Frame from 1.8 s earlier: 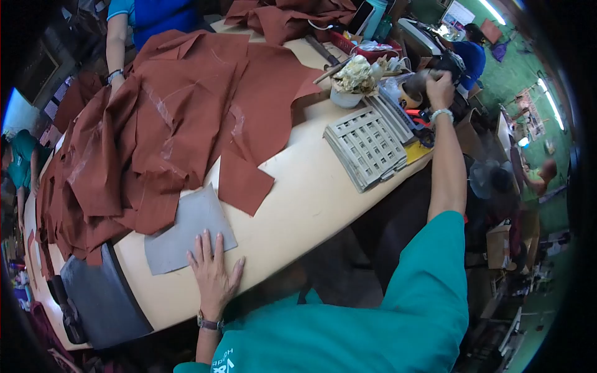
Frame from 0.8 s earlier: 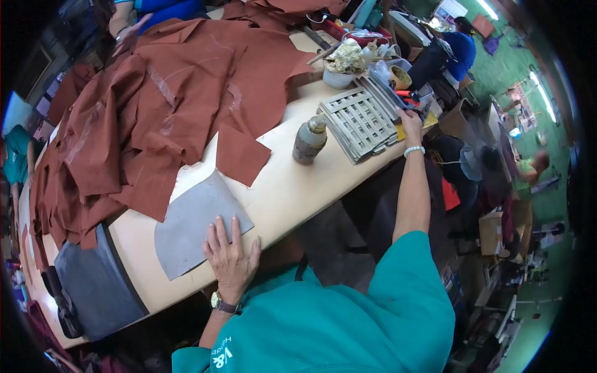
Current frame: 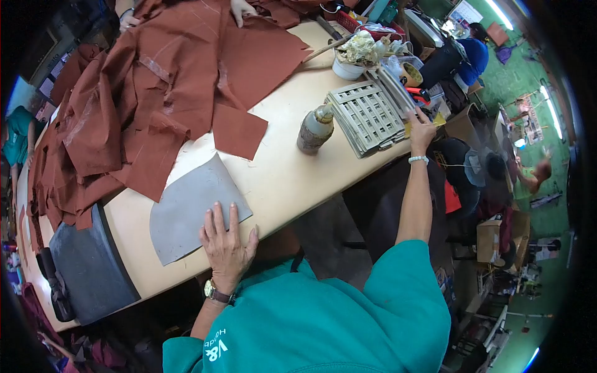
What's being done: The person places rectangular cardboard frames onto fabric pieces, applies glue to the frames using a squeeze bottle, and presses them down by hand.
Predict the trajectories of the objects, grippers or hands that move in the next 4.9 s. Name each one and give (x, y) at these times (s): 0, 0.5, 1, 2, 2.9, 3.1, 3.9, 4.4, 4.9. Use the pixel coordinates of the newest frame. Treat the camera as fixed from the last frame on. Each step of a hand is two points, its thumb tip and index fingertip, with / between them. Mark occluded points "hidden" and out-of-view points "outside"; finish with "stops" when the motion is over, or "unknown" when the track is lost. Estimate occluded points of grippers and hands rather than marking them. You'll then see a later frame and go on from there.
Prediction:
stack of rectangular cardboard frames: (395, 91) (358, 119) (199, 218) (91, 239) (86, 265) stops
stack of rectangular cardboard frames: hidden hidden hidden (386, 91) (424, 107) (374, 149) (79, 258) (82, 263) (80, 264)
left hand: (251, 230)/(231, 205) (251, 230)/(229, 204) (170, 229)/(164, 213) (95, 267)/(87, 261) (87, 273)/(72, 278) (236, 255)/(185, 201) (89, 262)/(70, 260) (85, 260)/(67, 258) (82, 262)/(66, 260)
right hand: (407, 109)/(416, 108) (382, 165)/(396, 144) (238, 209)/(229, 176) (393, 109)/(396, 113) (427, 134)/(435, 131) (359, 203)/(378, 191) (222, 219)/(227, 189) stops

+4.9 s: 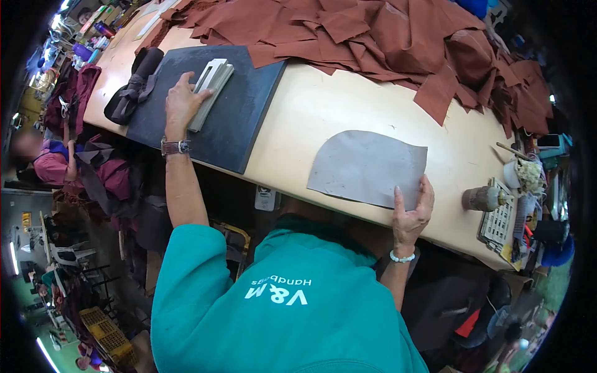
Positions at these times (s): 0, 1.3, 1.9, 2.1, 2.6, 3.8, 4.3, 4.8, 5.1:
light gray curved fabric piece: (369, 169) (369, 169) (369, 169) (369, 169) (376, 169) (360, 117) (383, 164) stops
stack of rectangular cardboard frames: hidden (402, 266) (406, 198) (394, 252) (484, 305) (447, 97) (377, 166) (386, 166) (385, 166)
left hand: (212, 90)/(191, 73) (372, 225)/(379, 178) (409, 214)/(417, 212) (369, 246)/(375, 245) (356, 164)/(358, 149) (352, 167)/(353, 134) (365, 164)/(371, 145) (365, 172)/(369, 153) (362, 187)/(365, 153)
right hand: (398, 190)/(424, 176) (412, 275)/(408, 277) (402, 238)/(410, 223) (400, 260)/(426, 233) (420, 259)/(417, 260) (484, 136)/(476, 115) (404, 181)/(403, 169) (414, 158)/(412, 143) (419, 169)/(408, 140)

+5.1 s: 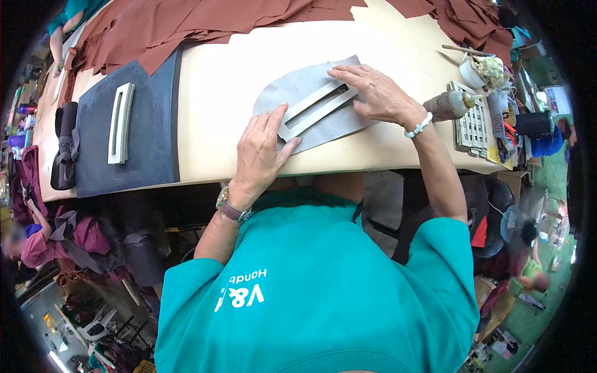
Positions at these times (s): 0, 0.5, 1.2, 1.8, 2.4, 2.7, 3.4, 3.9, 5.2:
glue squeeze bottle: (448, 105) (448, 105) (434, 71) (430, 72) (362, 51) (349, 66) (461, 79) (421, 92) (470, 80)
left hand: (298, 141)/(284, 105) (297, 139)/(287, 104) (288, 147)/(267, 107) (286, 145)/(269, 108) (287, 146)/(272, 112) (286, 148)/(272, 116) (294, 147)/(266, 107) (288, 145)/(269, 107) (305, 139)/(277, 90)
right hand: (358, 97)/(332, 71) (442, 107)/(486, 115) (445, 101)/(459, 80) (452, 73)/(465, 61) (376, 56)/(396, 25) (388, 93)/(429, 43) (464, 111)/(509, 105) (428, 113)/(475, 101) (474, 112)/(496, 104)

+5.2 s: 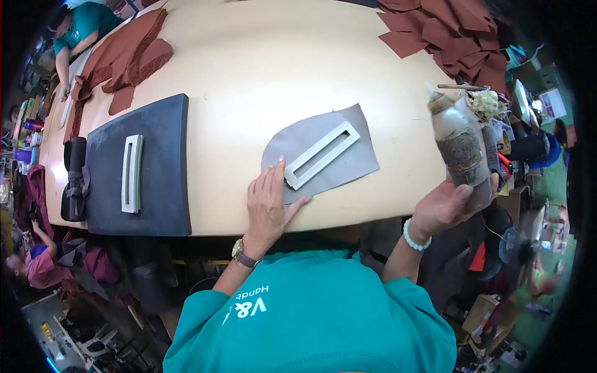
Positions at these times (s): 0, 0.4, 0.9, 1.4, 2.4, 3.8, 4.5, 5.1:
glue squeeze bottle: (460, 145) (400, 141) (396, 137) (395, 138) (395, 137) (405, 154) (404, 154) (388, 161)
left hand: (306, 199)/(280, 158) (300, 192)/(274, 153) (296, 190)/(272, 152) (294, 189)/(273, 152) (294, 190)/(273, 153) (297, 190)/(268, 151) (297, 189)/(271, 151) (295, 185)/(272, 151)
right hand: (460, 178)/(484, 164) (410, 151)/(429, 138) (406, 142)/(422, 131) (403, 142)/(421, 130) (399, 142)/(419, 127) (423, 163)/(425, 155) (419, 162)/(427, 156) (403, 168)/(412, 159)

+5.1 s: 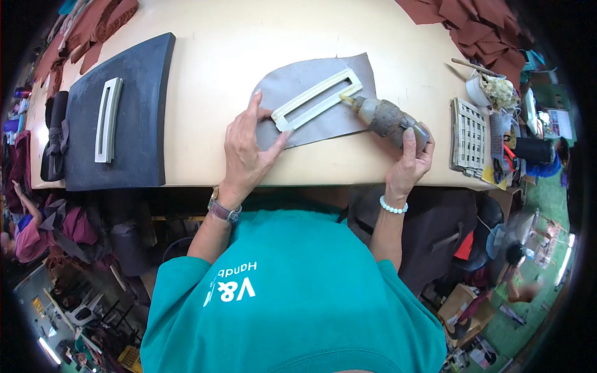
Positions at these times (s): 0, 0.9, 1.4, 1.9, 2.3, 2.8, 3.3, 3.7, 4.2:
glue squeeze bottle: (391, 122) (384, 41) (344, 44) (349, 42) stops
single rectangular cardboard frame: hidden hidden hidden (316, 98) (316, 97) (315, 97) (451, 102) (480, 138) (489, 134)
left hand: (283, 132)/(259, 90) (273, 131)/(255, 93) (273, 132)/(255, 92) (276, 132)/(259, 94) (275, 131)/(259, 93) (276, 131)/(258, 93) (273, 128)/(260, 95) stops
right hand: (408, 130)/(419, 124) (394, 64)/(394, 48) (366, 61)/(377, 46) (354, 85)/(363, 74) (357, 85)/(360, 70) (361, 78)/(360, 77) (483, 106)/(479, 99) (503, 142)/(501, 143) (494, 138)/(495, 138)

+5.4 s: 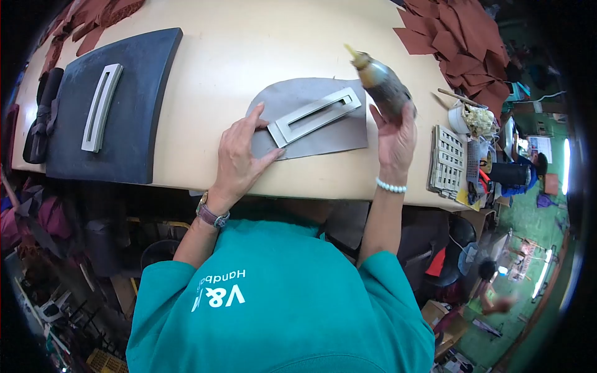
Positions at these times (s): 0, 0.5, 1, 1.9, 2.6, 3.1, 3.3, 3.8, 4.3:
glue squeeze bottle: (383, 87) (357, 81) (391, 120) (391, 120) (391, 119) (368, 129) (347, 139) (363, 142) (392, 140)
right hand: (409, 103)/(400, 91) (380, 87)/(377, 82) (402, 129)/(419, 123) (397, 126)/(415, 119) (395, 127)/(416, 117) (373, 140)/(398, 123) (351, 152)/(377, 133) (384, 153)/(390, 139) (401, 151)/(417, 144)

